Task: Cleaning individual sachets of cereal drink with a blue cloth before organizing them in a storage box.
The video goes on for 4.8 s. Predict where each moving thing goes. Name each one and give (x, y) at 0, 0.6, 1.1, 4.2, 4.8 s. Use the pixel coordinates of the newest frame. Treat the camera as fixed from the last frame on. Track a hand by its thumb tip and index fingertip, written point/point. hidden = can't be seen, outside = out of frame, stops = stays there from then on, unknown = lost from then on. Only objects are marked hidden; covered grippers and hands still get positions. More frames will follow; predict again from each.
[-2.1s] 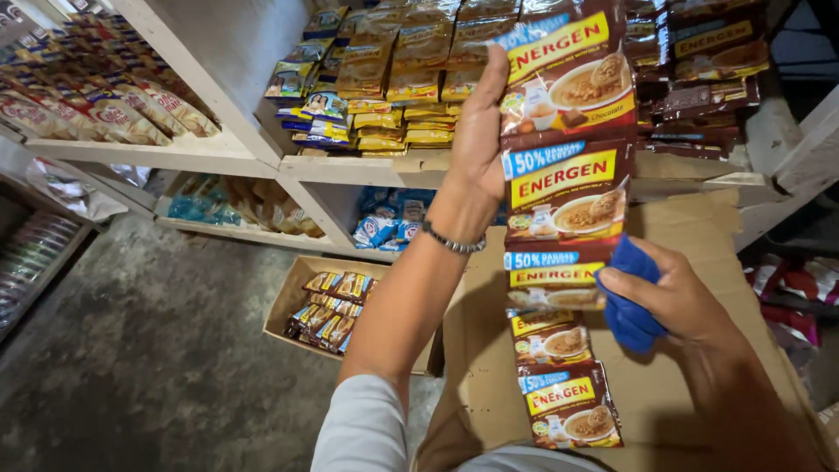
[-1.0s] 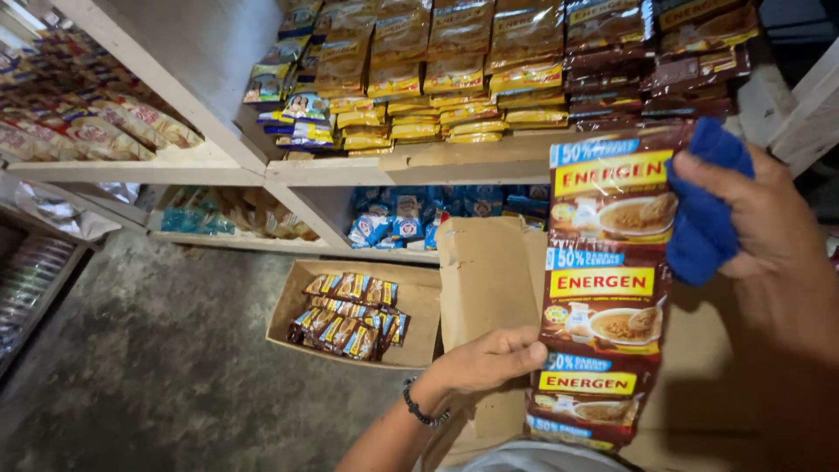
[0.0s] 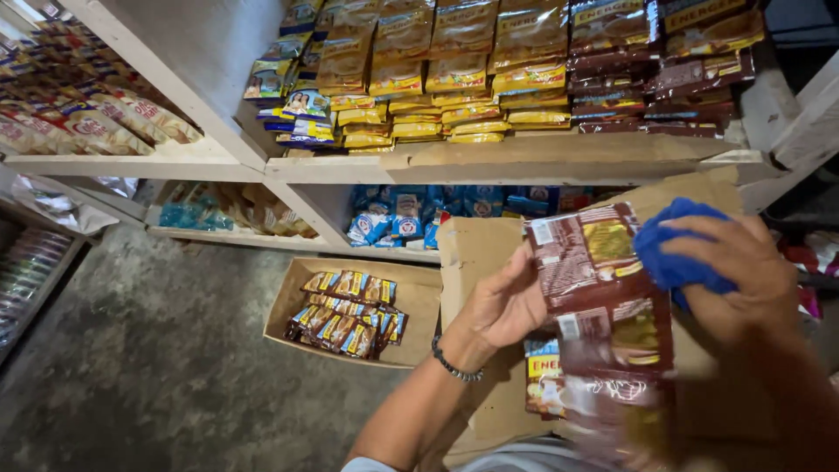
strip of brown Energen sachets: (603, 321) (594, 342) (590, 324) (626, 332) (558, 362)
blue cloth: (682, 246) (728, 239) (755, 299) hidden (663, 293)
left hand: (523, 257)/(561, 231) (510, 256)/(574, 260) (501, 239)/(566, 239) (545, 416)/(544, 410) (537, 252)/(565, 257)
right hand: (681, 281)/(663, 254) (764, 221)/(758, 205) (782, 284)/(786, 325) unknown

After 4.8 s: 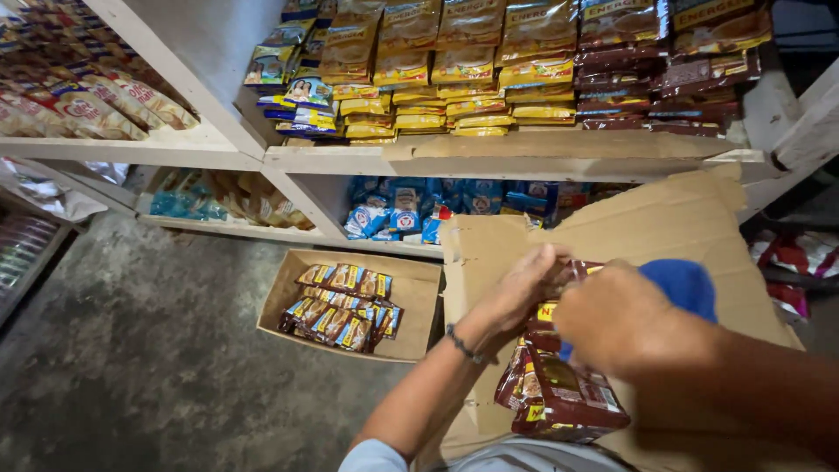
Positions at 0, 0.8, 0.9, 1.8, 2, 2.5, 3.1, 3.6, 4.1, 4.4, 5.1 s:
strip of brown Energen sachets: (561, 361) (567, 273) (554, 268) (565, 284) (560, 304) (590, 308) (586, 331) (572, 339) (556, 301) (550, 307) (558, 279)
blue cloth: (671, 295) (633, 322) (620, 336) (556, 258) (579, 226) (639, 209) (609, 224) (592, 240) (622, 238) (608, 267) (709, 184)
left hand: (545, 250)/(570, 255) (505, 198)/(572, 191) (495, 196)/(543, 189) (491, 210)/(578, 172) (507, 221)/(579, 207) (589, 281)/(602, 253) (589, 285)/(597, 281) (574, 277)/(582, 240) (500, 222)/(538, 220) (493, 219)/(531, 217) (520, 233)/(565, 224)
right hand: (588, 350)/(608, 336) (544, 366)/(519, 325) (550, 380)/(521, 336) (519, 281)/(527, 249) (557, 247)/(565, 219) (638, 212)/(647, 186) (605, 239)/(602, 211) (580, 255)/(575, 230) (632, 215)/(624, 193) (584, 255)/(588, 225) (753, 148)/(732, 143)

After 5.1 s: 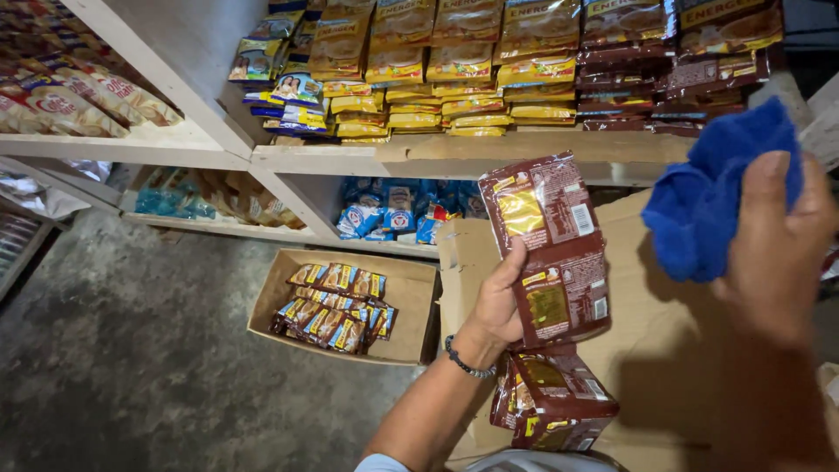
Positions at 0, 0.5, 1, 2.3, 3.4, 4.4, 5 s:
strip of brown Energen sachets: (557, 288) (549, 245) (532, 273) (582, 328) (549, 294) (537, 323) (556, 323)
blue cloth: (714, 194) (543, 275) (583, 259) (599, 224) (604, 239) (533, 245) (539, 195)
left hand: (518, 241)/(565, 232) (470, 232)/(551, 233) (479, 232)/(544, 222) (550, 247)/(588, 246) (496, 235)/(546, 231) (461, 237)/(546, 238) (490, 250)/(552, 256)
right hand: (761, 158)/(738, 152) (511, 298)/(509, 264) (554, 267)/(561, 240) (630, 210)/(618, 182) (576, 259)/(608, 210) (533, 279)/(524, 242) (539, 230)/(529, 194)

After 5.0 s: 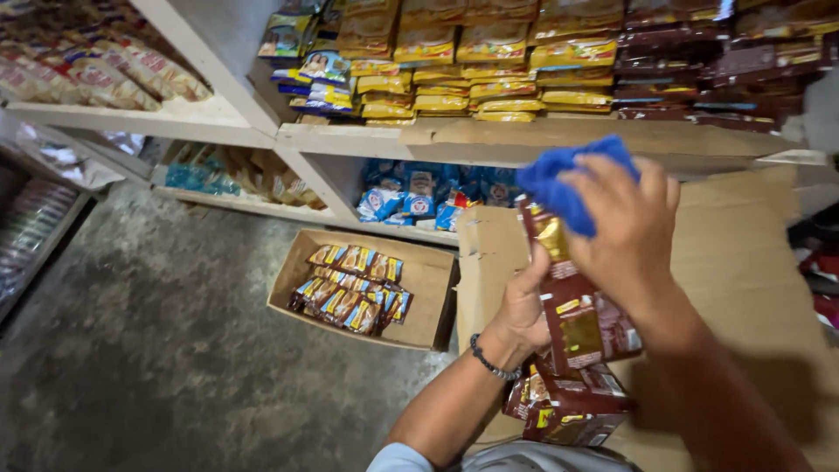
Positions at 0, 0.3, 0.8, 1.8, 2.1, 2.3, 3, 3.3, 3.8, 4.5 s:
strip of brown Energen sachets: (579, 315) (562, 291) (567, 287) (584, 273) (565, 260) (571, 233) (561, 257) (555, 241) (564, 235) (561, 267)
blue cloth: (572, 181) (616, 214) (644, 255) (701, 213) (607, 227) (538, 287) (588, 228) (540, 293) (562, 287) (630, 263)
left hand: (514, 236)/(580, 246) (498, 221)/(549, 219) (512, 215)/(555, 206) (541, 220)/(604, 217) (528, 217)/(590, 205) (493, 200)/(603, 182) (531, 223)/(589, 208) (530, 219)/(589, 192) (531, 221)/(589, 204) (505, 211)/(552, 206)
right hand: (569, 218)/(561, 180) (591, 231)/(613, 209) (617, 268)/(641, 234) (660, 228)/(699, 192) (577, 260)/(598, 210) (506, 324)/(526, 269) (568, 253)/(576, 211) (526, 316)/(524, 280) (551, 304)/(554, 271) (603, 278)/(623, 248)

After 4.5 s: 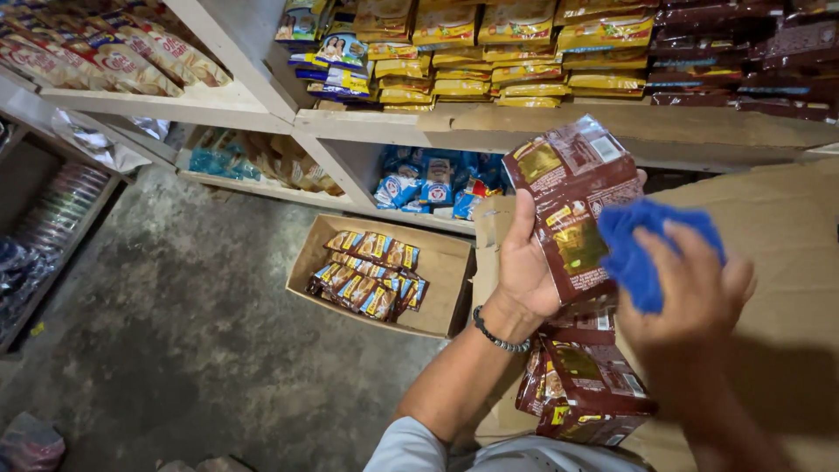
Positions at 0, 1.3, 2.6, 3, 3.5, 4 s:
strip of brown Energen sachets: (579, 249) (603, 228) (615, 208) stops
blue cloth: (653, 246) (745, 326) (669, 324) stops
left hand: (524, 191)/(573, 187) (518, 136)/(588, 139) (555, 135)/(610, 129) (557, 131)/(608, 125) (536, 126)/(602, 130) (541, 135)/(601, 131)
right hand: (623, 263)/(646, 231) (763, 320)/(707, 237) (681, 305)/(652, 288) (683, 311)/(652, 292) (678, 305)/(656, 298) (674, 306)/(648, 287)

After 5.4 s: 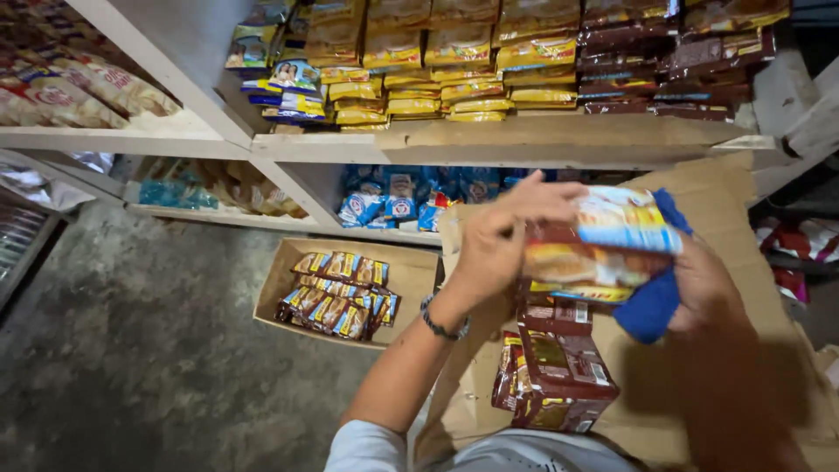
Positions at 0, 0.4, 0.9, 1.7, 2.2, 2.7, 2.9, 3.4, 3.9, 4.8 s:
strip of brown Energen sachets: (587, 275) (568, 240) (573, 238) (565, 236) (557, 242) (565, 243) (560, 256) (574, 259) (571, 279) (572, 281)
blue cloth: (655, 288) (626, 282) (626, 295) (608, 290) (601, 291) (620, 289) (624, 288) (678, 294) (678, 212) (633, 204)
left hand: (555, 236)/(570, 218) (524, 155)/(531, 135) (530, 155)/(541, 135) (528, 161)/(540, 143) (516, 165)/(525, 151) (524, 206)/(524, 131) (535, 202)/(544, 169) (499, 182)/(528, 201) (460, 244)/(550, 267) (537, 251)/(583, 258)
right hand: (653, 230)/(631, 213) (622, 252)/(593, 229) (642, 269)/(618, 248) (616, 260)/(601, 248) (604, 263)/(594, 253) (624, 262)/(600, 248) (632, 260)/(606, 241) (702, 285)/(663, 250) (709, 160)/(673, 151) (631, 178)/(624, 186)

